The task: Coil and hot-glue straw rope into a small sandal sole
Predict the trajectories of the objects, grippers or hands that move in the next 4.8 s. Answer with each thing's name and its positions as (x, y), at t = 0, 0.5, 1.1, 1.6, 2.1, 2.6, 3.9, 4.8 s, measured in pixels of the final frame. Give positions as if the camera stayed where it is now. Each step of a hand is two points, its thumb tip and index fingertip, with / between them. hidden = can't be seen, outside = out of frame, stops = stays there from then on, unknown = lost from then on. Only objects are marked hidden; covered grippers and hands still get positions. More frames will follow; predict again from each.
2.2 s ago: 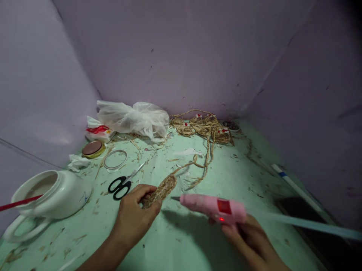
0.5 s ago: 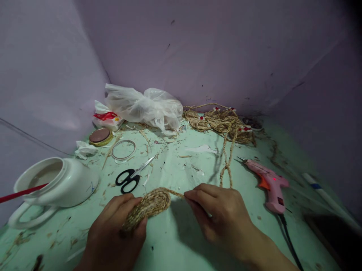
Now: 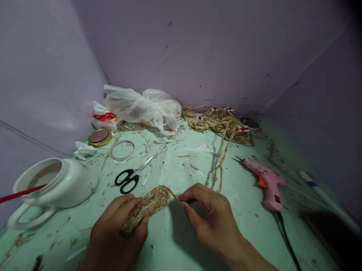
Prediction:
coiled straw sandal sole: (147, 208) (151, 206) (158, 208) (165, 211) (171, 225) (172, 230) (174, 227) (171, 223)
loose straw rope: (218, 167) (214, 167) (217, 171) (218, 173) (215, 175) (215, 174) (212, 176) (213, 178)
left hand: (139, 213)/(140, 201) (143, 211)/(147, 203) (153, 216)/(153, 219) (160, 219)/(160, 224) (164, 220)/(165, 230) (161, 224)/(173, 218) (164, 233)/(172, 213) (143, 203)/(154, 199)
right hand: (186, 202)/(180, 204) (184, 214)/(169, 207) (195, 216)/(179, 196) (190, 211)/(175, 204) (188, 216)/(178, 218) (194, 218)/(179, 213) (186, 218)/(176, 221) (171, 246)/(174, 223)

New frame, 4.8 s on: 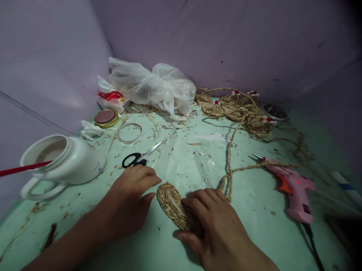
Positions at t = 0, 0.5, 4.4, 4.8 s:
pink hot glue gun: (293, 183) (293, 183) (245, 208) (237, 202)
coiled straw sandal sole: (178, 209) (179, 213) (187, 216) (187, 216)
left hand: (151, 188)/(161, 185) (161, 210)/(181, 194) (170, 215)/(185, 177) (169, 213)/(187, 177)
right hand: (178, 231)/(181, 210) (184, 226)/(180, 210) (269, 232)/(255, 212) (257, 219)/(242, 204)

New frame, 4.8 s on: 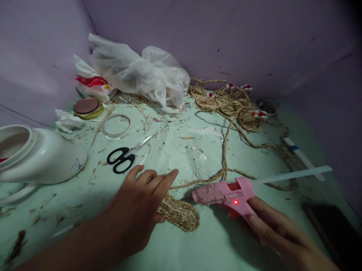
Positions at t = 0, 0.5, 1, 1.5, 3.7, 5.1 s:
pink hot glue gun: (227, 196) (224, 192) (214, 187) (210, 185) (266, 151) (266, 151)
coiled straw sandal sole: (177, 212) (177, 212) (176, 213) (176, 212) (167, 198) (159, 200)
loose straw rope: (224, 163) (224, 163) (224, 163) (224, 163) (224, 163) (216, 161)
left hand: (159, 210)/(178, 173) (158, 210)/(177, 173) (159, 210)/(178, 173) (160, 211)/(177, 173) (152, 205)/(163, 172) (151, 209)/(160, 194)
right hand: (245, 212)/(231, 197) (239, 205)/(225, 199) (227, 197)/(217, 202) (222, 196)/(213, 202) unknown

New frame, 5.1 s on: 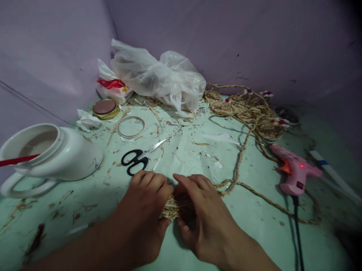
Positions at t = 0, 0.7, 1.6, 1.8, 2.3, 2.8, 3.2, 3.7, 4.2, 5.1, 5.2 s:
coiled straw sandal sole: (173, 207) (180, 206) (182, 208) (182, 208) (183, 208) (179, 212) (173, 210) (175, 207) stops
loose straw rope: (236, 172) (238, 170) (233, 167) (237, 169) (239, 170) (237, 175) (239, 179) (238, 179) (238, 180) stops
left hand: (164, 216)/(173, 201) (169, 218)/(174, 209) (169, 217)/(176, 207) (170, 216)/(175, 207) (170, 220)/(174, 211) (171, 220)/(175, 212) (169, 217)/(174, 210) (172, 219)/(178, 212) (170, 217)/(177, 210) stops
right hand: (185, 221)/(172, 178) (194, 210)/(186, 176) (207, 193)/(195, 194) (213, 198)/(195, 196) (212, 197)/(194, 193) (189, 222)/(178, 201) (183, 218)/(174, 213) (188, 219)/(173, 211) (189, 220)/(174, 213) stops

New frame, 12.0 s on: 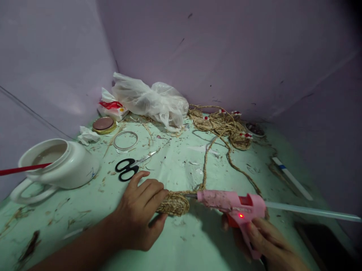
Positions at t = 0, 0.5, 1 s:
right hand: (243, 220)/(226, 230) (241, 223)/(230, 240) (236, 221)/(227, 239)

